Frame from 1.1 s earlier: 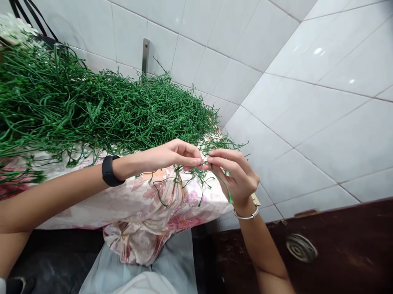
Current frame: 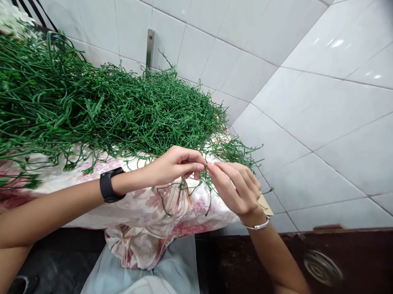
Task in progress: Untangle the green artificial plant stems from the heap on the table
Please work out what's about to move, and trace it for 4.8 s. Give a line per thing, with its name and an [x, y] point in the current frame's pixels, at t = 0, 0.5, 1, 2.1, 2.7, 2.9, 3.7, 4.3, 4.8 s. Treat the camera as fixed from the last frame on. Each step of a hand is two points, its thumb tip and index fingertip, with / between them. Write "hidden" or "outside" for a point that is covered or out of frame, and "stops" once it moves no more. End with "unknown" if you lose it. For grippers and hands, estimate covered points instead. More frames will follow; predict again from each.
green artificial plant stem: [205, 170] [207, 172] [202, 169] [195, 177] [205, 172] [197, 157] [188, 147] hidden hidden
left hand: [206, 167]/[206, 172] [204, 168]/[208, 169] [203, 164]/[200, 168] [197, 170]/[182, 172] [203, 168]/[202, 167] [195, 151]/[194, 150] [187, 142]/[184, 142] [163, 147]/[153, 146] [147, 151]/[144, 155]
right hand: [212, 174]/[209, 166] [211, 167]/[212, 179] [209, 178]/[209, 165] [205, 186]/[189, 184] [214, 177]/[212, 179] [222, 178]/[219, 179] [230, 182]/[222, 176] [180, 178]/[173, 174] [173, 144]/[172, 146]

